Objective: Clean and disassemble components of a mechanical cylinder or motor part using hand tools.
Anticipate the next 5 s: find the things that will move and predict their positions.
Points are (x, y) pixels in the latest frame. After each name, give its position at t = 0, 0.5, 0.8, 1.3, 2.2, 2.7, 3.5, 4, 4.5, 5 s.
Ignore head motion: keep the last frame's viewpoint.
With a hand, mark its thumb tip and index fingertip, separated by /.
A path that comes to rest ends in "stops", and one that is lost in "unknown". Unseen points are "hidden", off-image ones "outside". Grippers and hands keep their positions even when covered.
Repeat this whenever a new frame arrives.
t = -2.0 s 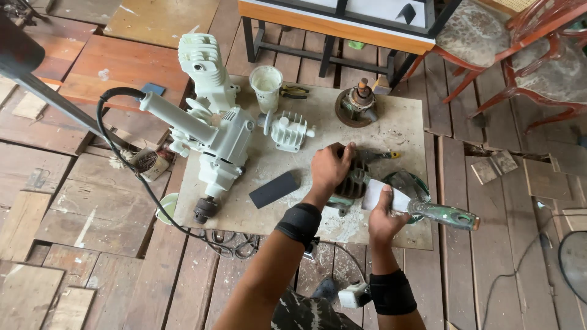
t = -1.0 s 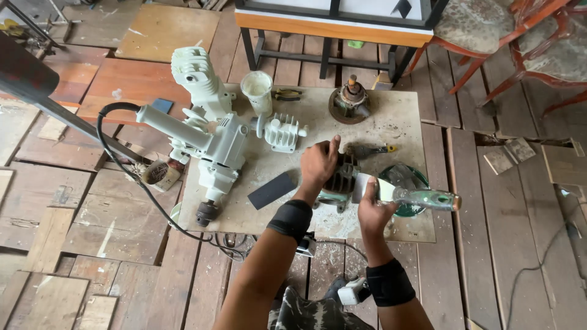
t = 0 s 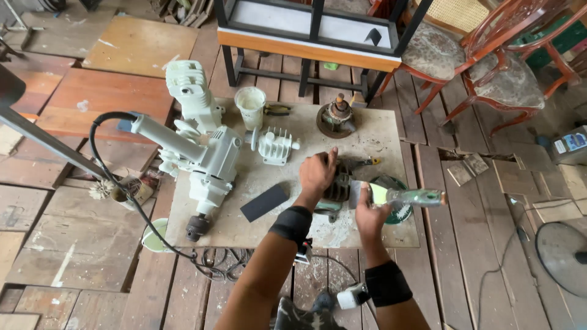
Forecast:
green-handled metal putty knife: (396, 196) (399, 196) (399, 194) (397, 190) (397, 192) (399, 195) (381, 179) (384, 166) (410, 176) (404, 177)
right hand: (365, 188)/(378, 189) (369, 186)/(372, 186) (367, 184)/(376, 190) (365, 185)/(370, 191) (363, 185)/(365, 188) (367, 186)/(382, 187) (360, 183)/(373, 179) (357, 175)/(364, 176) (371, 178)/(377, 179) (368, 180)/(373, 180)

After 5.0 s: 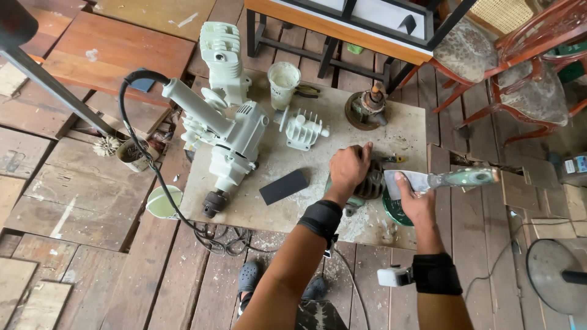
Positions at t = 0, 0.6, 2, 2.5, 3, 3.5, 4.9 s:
green-handled metal putty knife: (437, 181) (437, 171) (437, 168) (438, 173) (434, 179) (432, 175) (451, 194)
right hand: (398, 177)/(401, 177) (394, 171)/(397, 171) (402, 173)/(403, 172) (401, 174)/(408, 172) (397, 179)/(414, 173) (394, 176)/(397, 171) (413, 173)/(418, 177)

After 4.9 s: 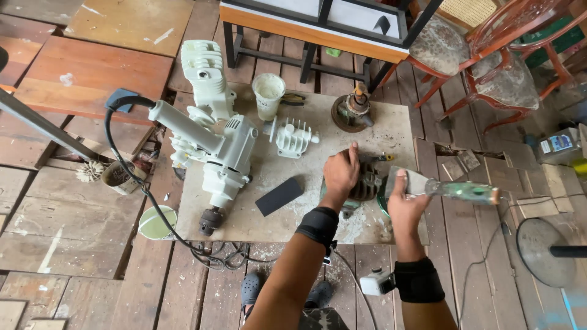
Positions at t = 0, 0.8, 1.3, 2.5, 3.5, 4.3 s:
green-handled metal putty knife: (438, 188) (437, 177) (416, 185) (424, 179) (442, 161) (454, 198)
left hand: (355, 143)/(352, 159) (356, 144)/(356, 155) (357, 144)/(357, 161) (359, 145)/(362, 162) (359, 143)/(362, 161) (393, 179)/(393, 178)
right hand: (401, 172)/(406, 174) (395, 169)/(405, 171) (384, 177)/(389, 181) (391, 177)/(402, 177) (398, 163)/(406, 162) (410, 173)/(407, 176)

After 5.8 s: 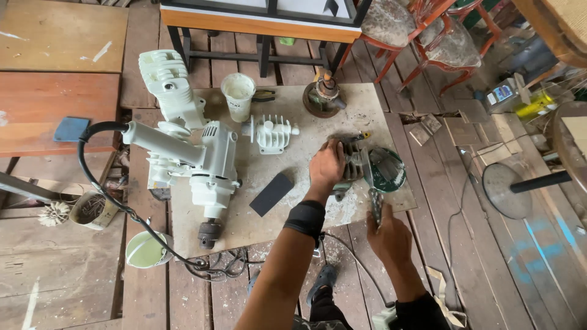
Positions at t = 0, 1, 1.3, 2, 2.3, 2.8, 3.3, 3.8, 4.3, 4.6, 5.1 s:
green-handled metal putty knife: (374, 190) (379, 193) (373, 190) (381, 193) (377, 191) (384, 195) (378, 195) (375, 191) (378, 191) (389, 184) (386, 186)
right hand: (369, 215)/(382, 209) (372, 219)/(382, 212) (369, 216)/(380, 215) (379, 214)/(390, 196) (376, 216)/(388, 197) (381, 217)/(392, 200) (376, 217)/(387, 197) (376, 218)/(387, 196) (377, 209)/(389, 192) (386, 207)/(399, 191) (383, 207)/(395, 191)

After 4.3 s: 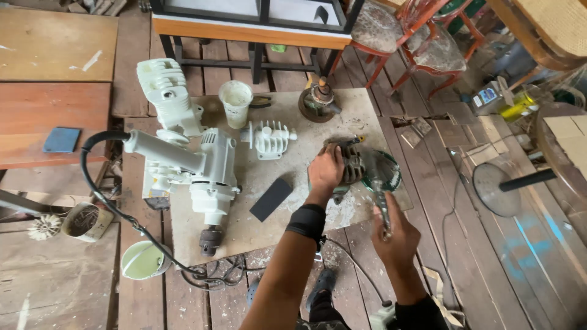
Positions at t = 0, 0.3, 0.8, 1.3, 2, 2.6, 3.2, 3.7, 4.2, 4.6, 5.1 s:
green-handled metal putty knife: (379, 191) (390, 184) (387, 186) (389, 177) (426, 148) (401, 136) (392, 148) (396, 144) (395, 142) (402, 142) (392, 135)
left hand: (340, 147)/(337, 147) (339, 148)/(337, 145) (339, 148)/(336, 147) (338, 148)/(335, 146) (336, 146)/(333, 141) (327, 138)/(333, 144) stops
right hand: (379, 208)/(389, 192) (387, 206)/(400, 190) (384, 206)/(395, 190) (387, 197)/(399, 184) (457, 148)/(459, 143) (400, 120)/(408, 127) (397, 133)/(402, 139) (404, 128)/(411, 133) (401, 127)/(407, 133) (416, 126)/(422, 132) (402, 117)/(409, 123)

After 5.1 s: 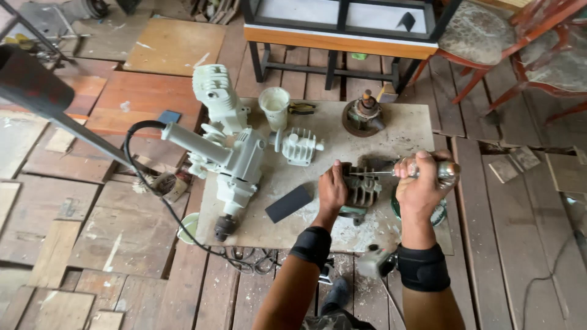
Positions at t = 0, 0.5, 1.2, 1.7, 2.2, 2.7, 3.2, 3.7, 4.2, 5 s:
green-handled metal putty knife: (405, 171) (401, 176) (407, 180) (408, 171) (405, 177) (411, 183) (418, 184) (393, 188) (414, 189) (396, 186)
right hand: (421, 153)/(430, 162) (413, 158)/(418, 163) (425, 162)/(428, 172) (426, 154)/(431, 158) (420, 160)/(424, 169) (427, 166)/(433, 171) (439, 168)/(443, 177) (391, 177)/(395, 185) (407, 172)/(409, 180) (392, 170)/(401, 176)

